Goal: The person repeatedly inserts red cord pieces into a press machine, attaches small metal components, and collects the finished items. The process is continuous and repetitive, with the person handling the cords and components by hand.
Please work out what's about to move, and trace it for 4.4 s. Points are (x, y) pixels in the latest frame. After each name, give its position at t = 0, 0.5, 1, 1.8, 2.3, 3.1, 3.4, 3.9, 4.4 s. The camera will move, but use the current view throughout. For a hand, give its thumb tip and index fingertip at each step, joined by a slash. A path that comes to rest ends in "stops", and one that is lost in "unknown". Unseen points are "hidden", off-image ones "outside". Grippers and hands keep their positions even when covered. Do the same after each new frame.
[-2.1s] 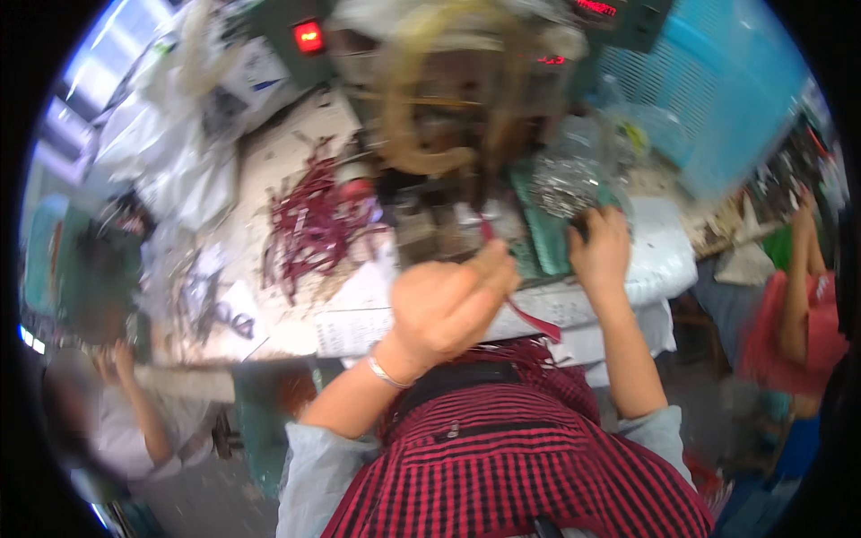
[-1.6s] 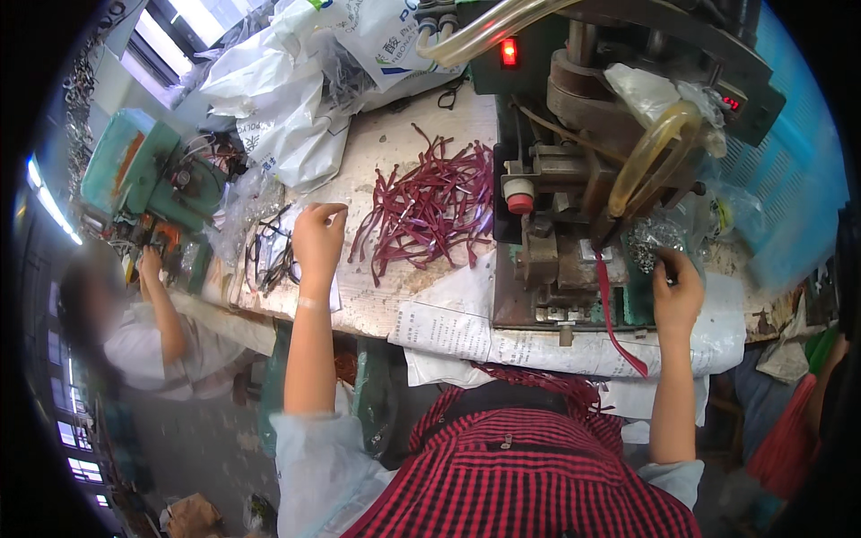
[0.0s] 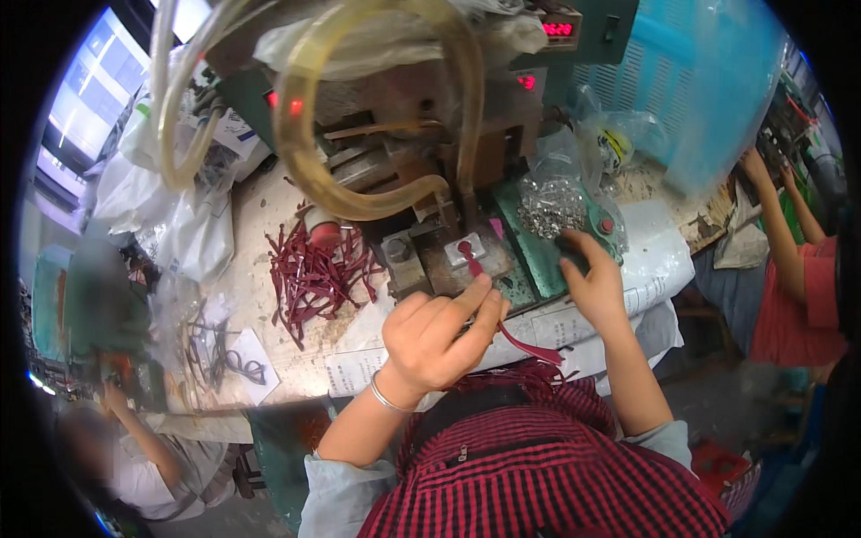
red plastic strip: hidden hidden hidden (309, 276) (383, 278) (494, 328) (495, 319) stops
red plastic strip: hidden hidden hidden hidden hidden hidden hidden (278, 332) (312, 289)
left hand: (488, 302)/(493, 298) (491, 301)/(494, 294) (240, 305)/(236, 305) (310, 282)/(318, 282) (382, 290)/(380, 288) (490, 330)/(489, 314) (242, 306)/(239, 298) (264, 311)/(263, 301) (312, 290)/(322, 294)
right hand: (566, 258)/(565, 232) (565, 263)/(568, 254) (570, 237)/(569, 228) (477, 233)/(485, 207) (499, 269)/(492, 212) (556, 259)/(561, 252) (571, 241)/(574, 232) (613, 271)/(614, 262) (470, 241)/(478, 203)

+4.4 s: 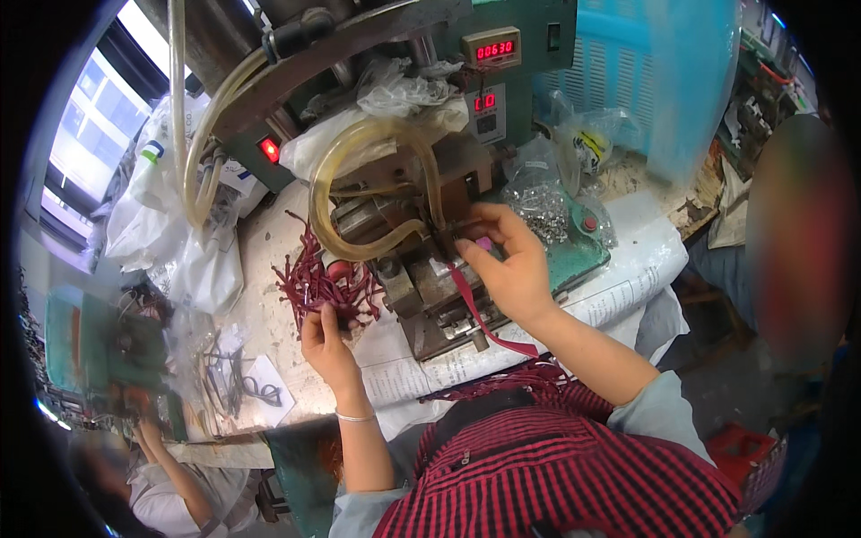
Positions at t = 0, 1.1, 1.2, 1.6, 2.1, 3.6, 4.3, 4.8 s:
red plastic strip: (320, 307) hidden hidden hidden hidden hidden (462, 396) (524, 389)
bunch of red plastic strips: (500, 381) (510, 384) (511, 383) (571, 358) (636, 344) stops
white woven sack: (665, 320) (646, 341) (647, 341) (646, 337) (645, 333) (666, 320) stops
left hand: (320, 307)/(330, 311) (454, 402)/(452, 402) (468, 401)/(463, 399) (565, 365)/(557, 363) (574, 385)/(561, 383) (530, 379)/(522, 377) (462, 408)/(460, 405) (514, 400)/(506, 396)
right hand: (459, 250)/(464, 214) (669, 312)/(689, 304) (668, 319)/(683, 316) (663, 329)/(664, 328) (655, 345)/(659, 348) (581, 341)/(582, 332) (555, 341)/(552, 337) (564, 397)/(556, 386)

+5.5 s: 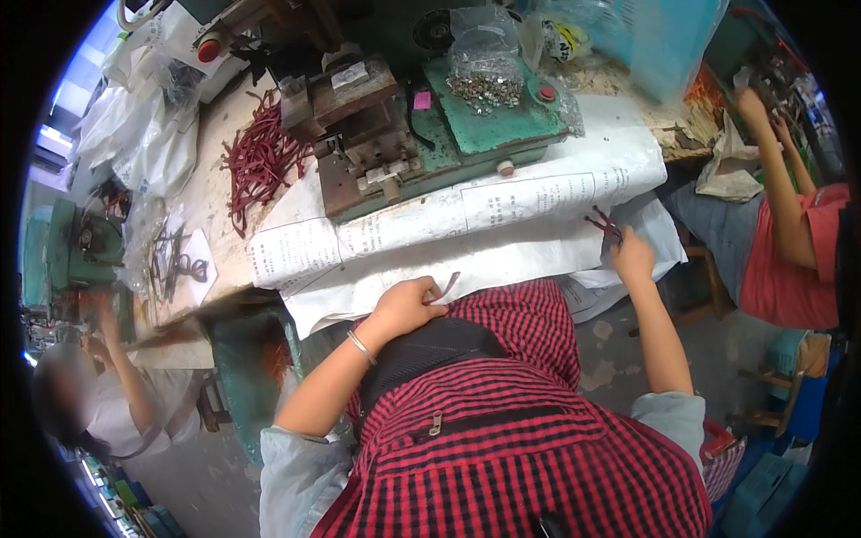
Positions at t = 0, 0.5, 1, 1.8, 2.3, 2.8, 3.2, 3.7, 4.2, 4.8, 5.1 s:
red plastic strip: (448, 285) (501, 260) (519, 260) (546, 260) hidden hidden hidden (388, 316) (391, 295) (396, 270) (398, 258)
white woven sack: (643, 245) (635, 254) (635, 256) (643, 268) (634, 271) (613, 278) (632, 252) (629, 255) hidden hidden hidden
white printed woven sheet: (457, 226) (457, 226) (514, 213) (566, 200) (493, 234) (499, 232) (502, 218) (458, 245) (425, 235) stops
left hand: (443, 312)/(432, 298) (502, 280)/(482, 278) (540, 263)/(539, 255) (569, 262)/(557, 261) (536, 283)/(536, 280) (538, 323)/(538, 327) (556, 304)/(561, 305) (369, 320)/(388, 295) (399, 293)/(403, 271) (389, 286)/(388, 287) (370, 289)/(369, 297)
right hand: (611, 251)/(617, 247) (569, 315)/(571, 313) (559, 272)/(580, 277) (533, 253)/(540, 242) (628, 259)/(635, 249) (639, 237)/(647, 237) (588, 295)/(590, 295) (548, 302)/(556, 293) (502, 230)/(508, 214) (452, 215)/(457, 205) (478, 217)/(480, 211)

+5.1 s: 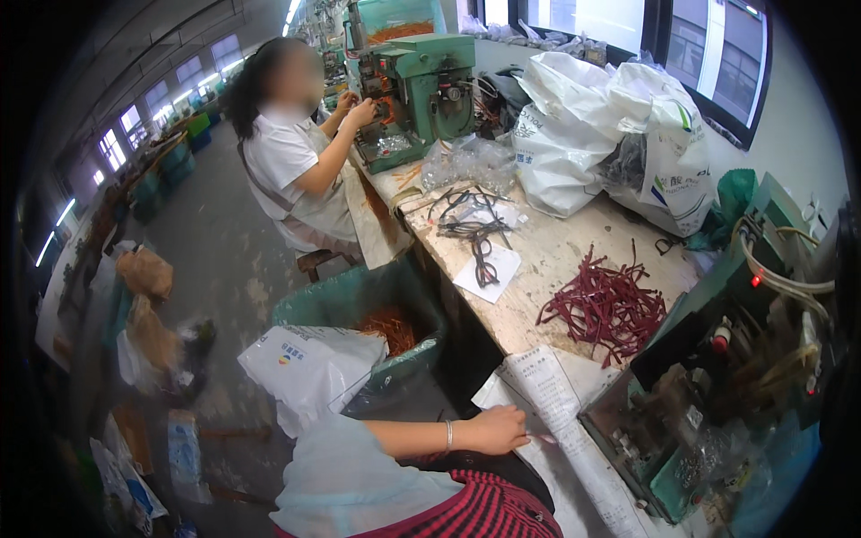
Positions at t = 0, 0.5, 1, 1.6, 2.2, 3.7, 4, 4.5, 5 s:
red plastic strip: (541, 437) (553, 393) (626, 459) (615, 456) (626, 467) hidden hidden hidden hidden
red plastic strip: hidden hidden hidden hidden hidden (728, 336) (731, 330) (693, 459) (685, 460)
left hand: (526, 444)/(515, 440) (594, 429)/(595, 427) (670, 453)/(682, 451) (667, 454)/(676, 448) (594, 330)/(606, 332) (717, 329)/(722, 319) (721, 323)/(725, 316) (666, 458)/(678, 453) (657, 458)/(673, 452)
right hand: (598, 495)/(602, 492) outside/(627, 537) (671, 487)/(678, 481) (669, 482)/(675, 484) (680, 479)/(683, 481) (694, 416)/(714, 421) (693, 415)/(721, 418) (687, 485)/(694, 474) (670, 480)/(675, 482)

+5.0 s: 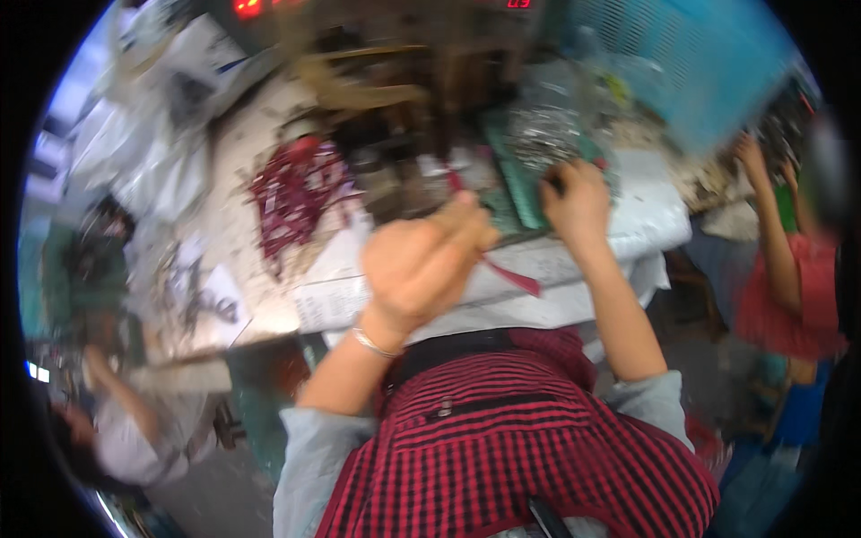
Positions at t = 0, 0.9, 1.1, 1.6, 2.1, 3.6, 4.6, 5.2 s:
red plastic strip: (480, 249) (471, 232) (471, 232) (471, 232) hidden hidden hidden hidden
red plastic strip: hidden (298, 214) (290, 215) (279, 191) (479, 258) (543, 210) hidden hidden
left hand: (479, 236)/(478, 220) (297, 211)/(291, 220) (298, 220)/(290, 225) (258, 181)/(249, 175) (480, 231)/(475, 228) (276, 213)/(277, 203) (482, 237)/(478, 230) (482, 227)/(481, 229)
right hand: (549, 186)/(555, 181) (608, 211)/(609, 200) (521, 168)/(520, 148) (454, 153)/(476, 101) (560, 190)/(560, 170) (607, 198)/(609, 186) (526, 160)/(516, 129) (561, 193)/(570, 188)

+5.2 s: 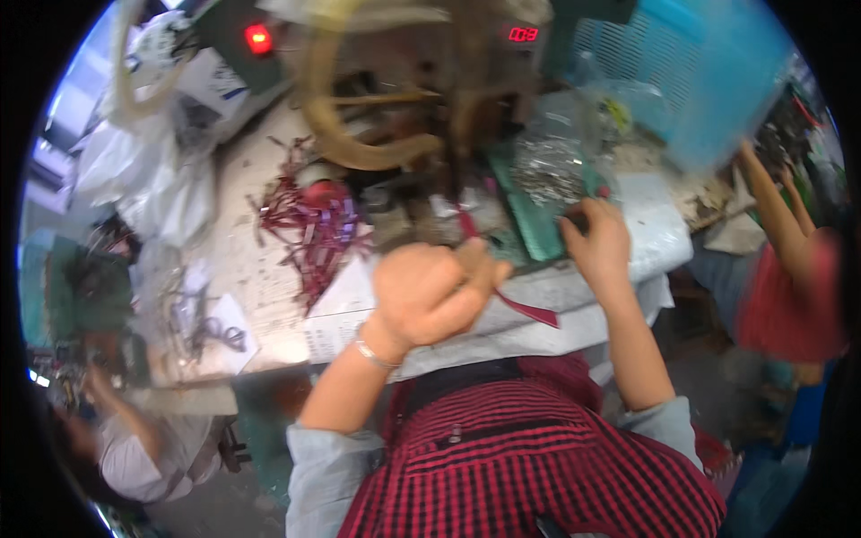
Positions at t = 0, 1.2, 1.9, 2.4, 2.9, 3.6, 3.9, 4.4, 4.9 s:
red plastic strip: hidden (281, 251) (403, 259) (499, 281) (493, 278) (493, 278) (493, 278) (493, 278) hidden
red plastic strip: hidden hidden hidden hidden hidden (284, 273) (310, 232) (275, 225) (486, 283)
left hand: (492, 264)/(493, 268) (285, 251)/(279, 252) (417, 249)/(413, 244) (496, 257)/(493, 252) (351, 328)/(350, 315) (282, 292)/(284, 281) (313, 233)/(319, 234) (315, 194)/(304, 181) (482, 255)/(490, 253)
right hand: (566, 222)/(575, 217) (556, 218)/(548, 201) (483, 236)/(488, 157) (583, 201)/(580, 190) (555, 214)/(560, 212) (610, 246)/(609, 237) (482, 178)/(485, 155) (463, 216)/(483, 143) (586, 190)/(581, 172)

